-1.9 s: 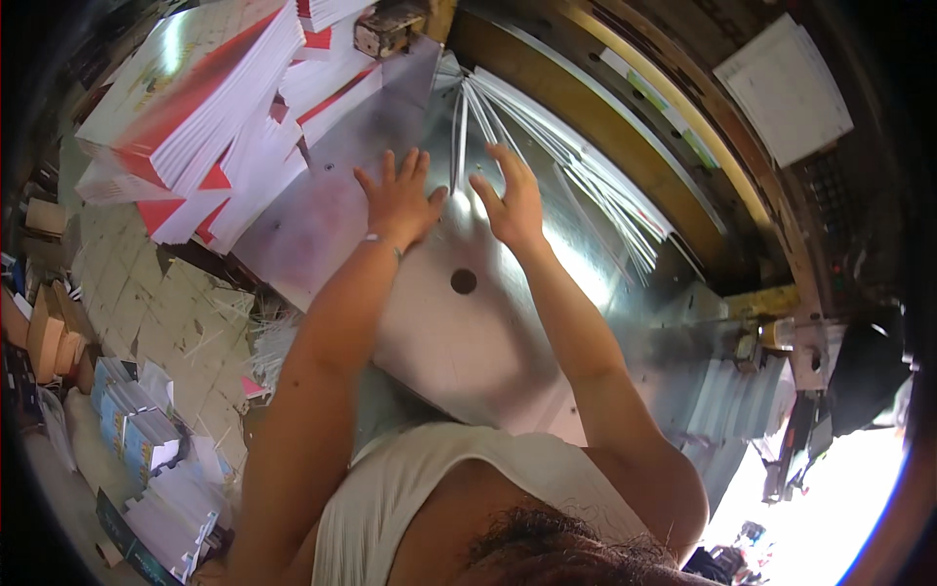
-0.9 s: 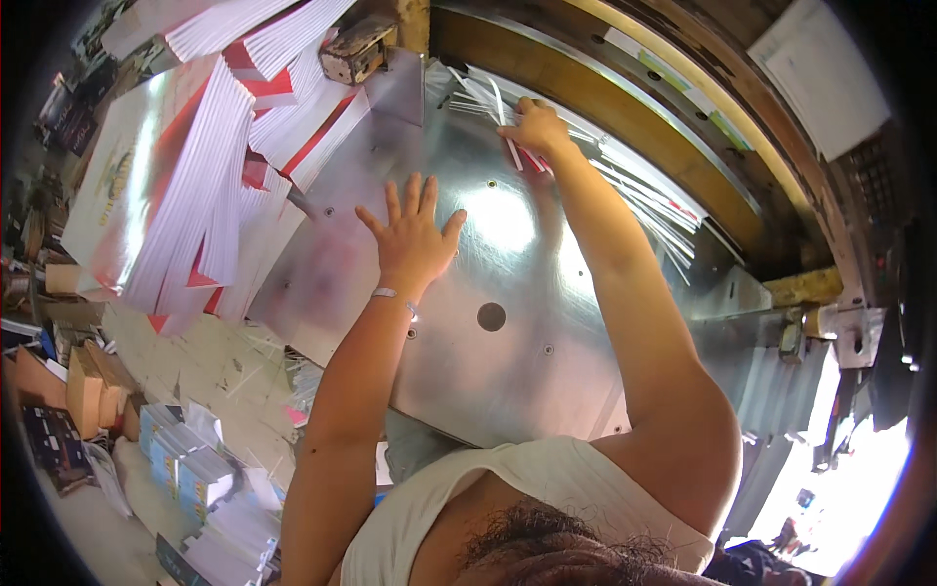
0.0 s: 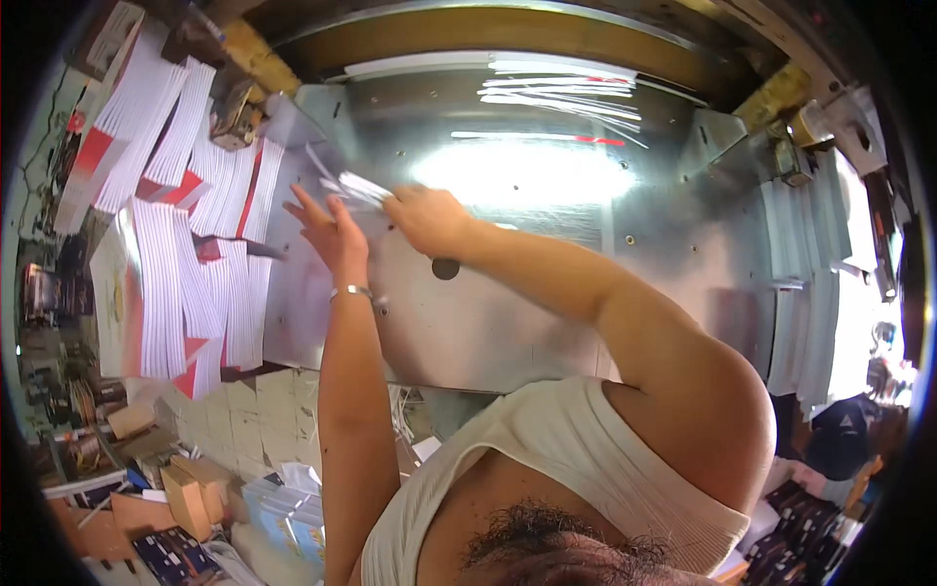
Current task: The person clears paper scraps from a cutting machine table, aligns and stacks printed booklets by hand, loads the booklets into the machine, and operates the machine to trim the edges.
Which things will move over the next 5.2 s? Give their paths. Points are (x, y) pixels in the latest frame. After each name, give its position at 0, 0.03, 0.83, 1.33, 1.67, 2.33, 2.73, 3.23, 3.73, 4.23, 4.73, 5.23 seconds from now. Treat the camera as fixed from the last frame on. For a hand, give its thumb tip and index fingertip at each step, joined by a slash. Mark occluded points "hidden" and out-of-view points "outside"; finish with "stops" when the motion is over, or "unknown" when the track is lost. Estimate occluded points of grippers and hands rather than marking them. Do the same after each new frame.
bunch of white paper strips: (381, 196) (400, 202) hidden hidden hidden hidden hidden hidden hidden hidden hidden hidden
bunch of white paper strips: (561, 95) (561, 95) (553, 93) (563, 143) (488, 263) (379, 437) hidden hidden hidden hidden hidden hidden
stack of red and white booklets: hidden hidden hidden hidden hidden (585, 54) (585, 54) (578, 48) (578, 60) (584, 163) (428, 276) (427, 267)
left hand: (340, 185)/(299, 180) (337, 187)/(297, 182) (358, 187)/(319, 173) (352, 196)/(317, 181) (379, 353)/(330, 359) (362, 416)/(368, 412) (328, 379)/(298, 397) (391, 320)/(348, 297) (381, 328)/(342, 308) (399, 324)/(359, 305) (366, 324)/(306, 304) (351, 323)/(296, 307)
right hand: (409, 211)/(402, 199) (430, 226)/(420, 215) (571, 117)/(567, 67) (559, 144)/(555, 139) (524, 268)/(510, 256) (498, 350)/(467, 319) (590, 227)/(592, 182) (633, 60)/(650, 64) (646, 81)/(645, 73) (672, 213)/(670, 187) (544, 294)/(545, 248) (523, 45)/(529, 53)

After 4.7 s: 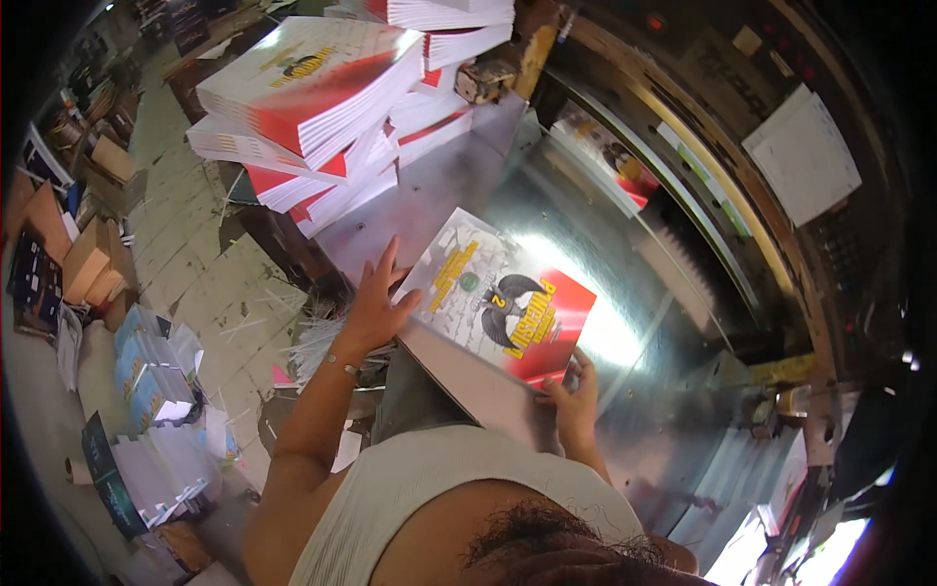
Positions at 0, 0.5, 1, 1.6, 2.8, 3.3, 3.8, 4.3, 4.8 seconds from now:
stack of red and white booklets: (605, 158) (605, 158) (599, 155) (648, 256) (662, 381) (661, 377) (659, 372) (648, 392) (655, 415)
left hand: (419, 293)/(389, 238) (408, 282)/(379, 233) (401, 277)/(383, 238) (407, 276)/(394, 241) (404, 263)/(392, 235) (394, 262)/(391, 238) (397, 263)/(390, 241) (409, 264)/(399, 242) (413, 265)/(404, 245)
right hand: (551, 378)/(572, 350) (652, 215)/(650, 223) (644, 184)/(640, 189) (674, 315)/(692, 303) (688, 388)/(722, 360) (675, 397)/(710, 357) (672, 397)/(696, 371) (666, 410)/(671, 403) (709, 408)/(710, 402)

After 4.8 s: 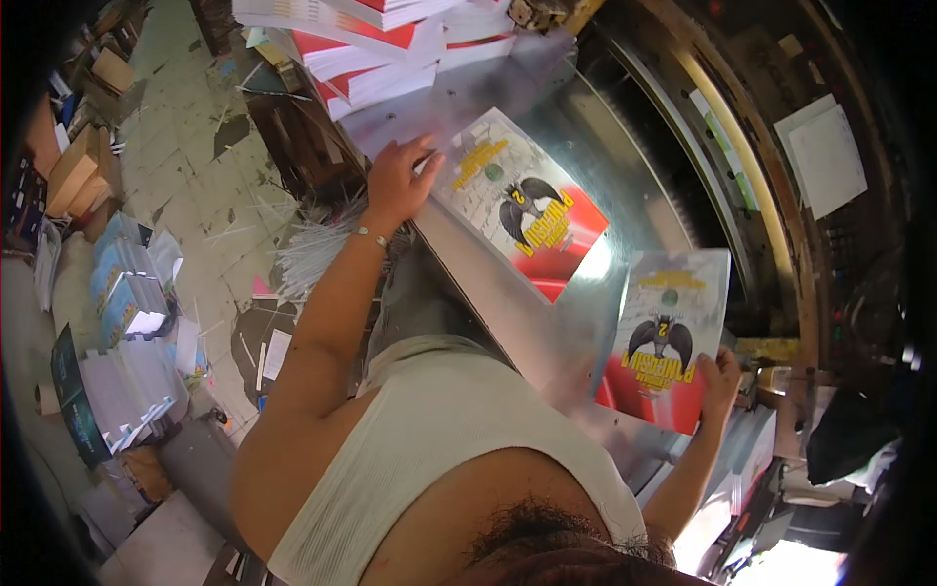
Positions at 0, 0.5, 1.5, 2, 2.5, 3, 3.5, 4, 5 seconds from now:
stack of red and white booklets: (517, 205) (517, 205) hidden hidden (584, 247) (588, 250) (585, 262) (585, 257) (539, 263)
stack of red and white booklets: (666, 340) (671, 205) (511, 225) (488, 246) (572, 280) (573, 277) (569, 290) (565, 286) (553, 248)
left hand: (441, 160)/(434, 139) (425, 156)/(421, 133) (380, 171)/(415, 173) (416, 232)/(410, 218) (506, 257)/(508, 195) (506, 242)/(500, 195) (471, 245)/(485, 221) (470, 262)/(479, 227) (454, 252)/(451, 206)
right hand: (704, 356)/(704, 352) (740, 250)/(753, 221) (574, 274)/(609, 233) (559, 278)/(581, 231) (634, 335)/(645, 305) (613, 348)/(633, 326) (616, 346)/(622, 337) (607, 349)/(620, 331) (621, 329)/(630, 295)

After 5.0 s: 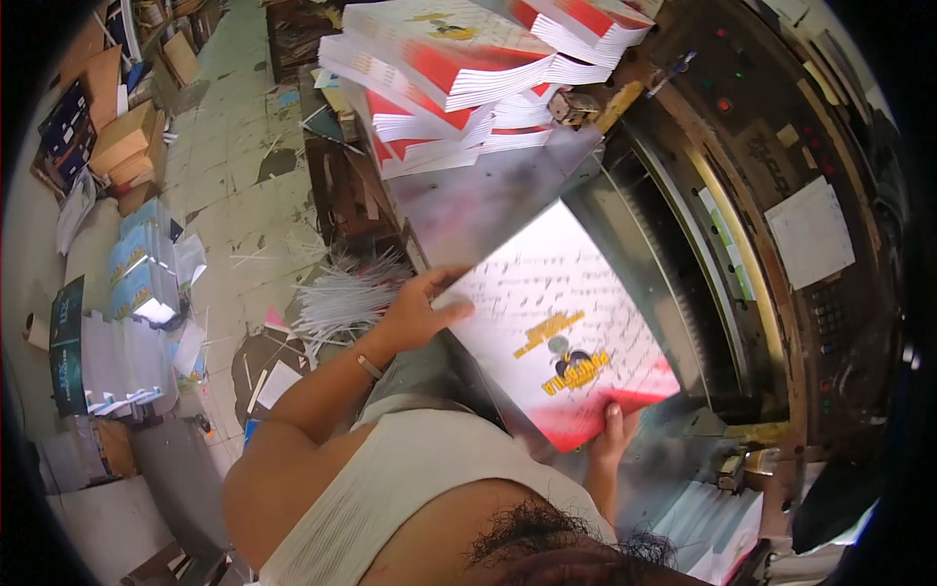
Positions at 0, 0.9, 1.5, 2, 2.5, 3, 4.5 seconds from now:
stack of red and white booklets: (545, 340) (481, 330) (463, 325) (402, 39) (448, 11) (451, 0) (540, 39)
stack of red and white booklets: (559, 327) (484, 321) (465, 317) outside outside outside (546, 26)
left hand: (471, 318)/(475, 277) (409, 323)/(413, 320) (378, 323)/(383, 310) outside outside outside (366, 319)/(471, 304)
right hand: (612, 407)/(625, 378) (558, 361)/(550, 354) (559, 369)/(562, 332) (625, 108)/(598, 87) (594, 37)/(566, 45) (519, 6)/(498, 26) (629, 370)/(622, 365)

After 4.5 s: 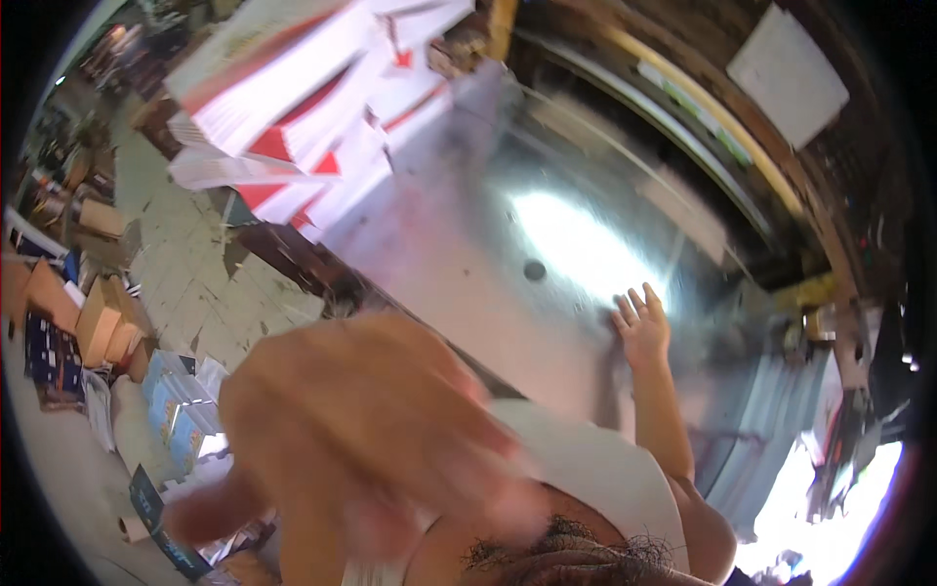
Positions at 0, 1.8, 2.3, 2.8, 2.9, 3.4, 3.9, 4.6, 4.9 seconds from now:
stack of red and white eagle-cover booklets: hidden (769, 485) (765, 493) (777, 488) (783, 486) (761, 430) (687, 340) (618, 341) (627, 338)
left hand: (301, 541)/(374, 487) (542, 325)/(530, 331) (538, 333)/(536, 329) (561, 340)/(560, 336) (572, 351)/(572, 344) (679, 393)/(720, 301) (640, 316)/(641, 282) (506, 287)/(524, 267) (535, 280)/(556, 269)
right hand: (651, 294)/(644, 285) (736, 529)/(772, 517) (731, 540)/(763, 521) (755, 533)/(773, 528) (747, 511)/(767, 510) (822, 504)/(830, 481) (756, 399)/(761, 383) (683, 389)/(705, 385) (685, 394)/(699, 392)

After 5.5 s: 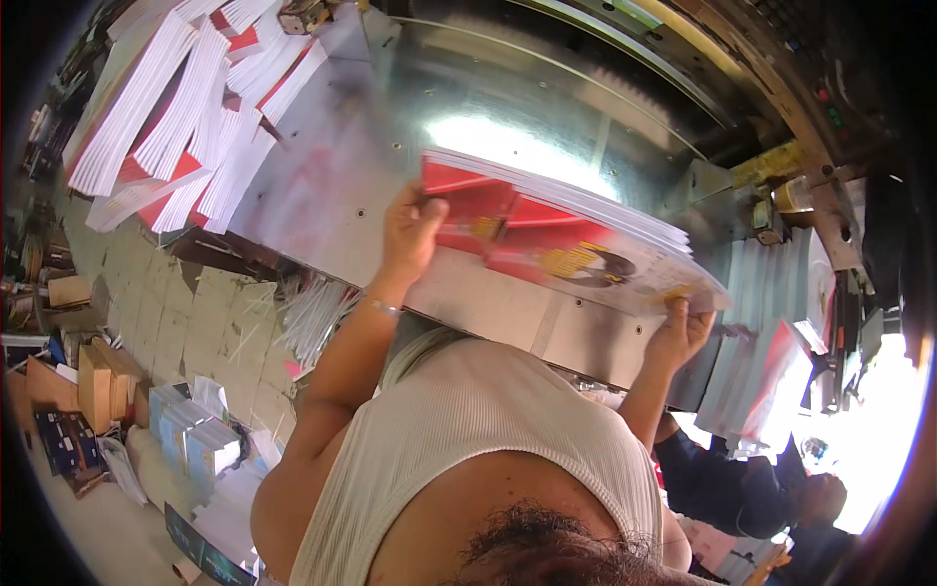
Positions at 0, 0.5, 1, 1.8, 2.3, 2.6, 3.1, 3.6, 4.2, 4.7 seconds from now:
stack of red and white eagle-cover booklets: (564, 234) (473, 212) (498, 215) (519, 225) (507, 206) (514, 210) (526, 178) (527, 187) (526, 194) (527, 202)
left hand: (440, 201)/(441, 187) (382, 220)/(370, 184) (419, 232)/(402, 191) (427, 226)/(414, 193) (437, 239)/(431, 193) (438, 248)/(432, 204) (383, 203)/(348, 108) (416, 239)/(413, 175) (415, 236)/(413, 187) (424, 257)/(422, 221)
right hand: (677, 298)/(697, 286) (721, 288)/(739, 286) (629, 258)/(611, 222) (589, 270)/(618, 250) (564, 219)/(546, 166) (555, 229)/(548, 183) (589, 239)/(610, 188) (542, 259)/(560, 226) (633, 230)/(667, 153) (660, 207)/(635, 142)

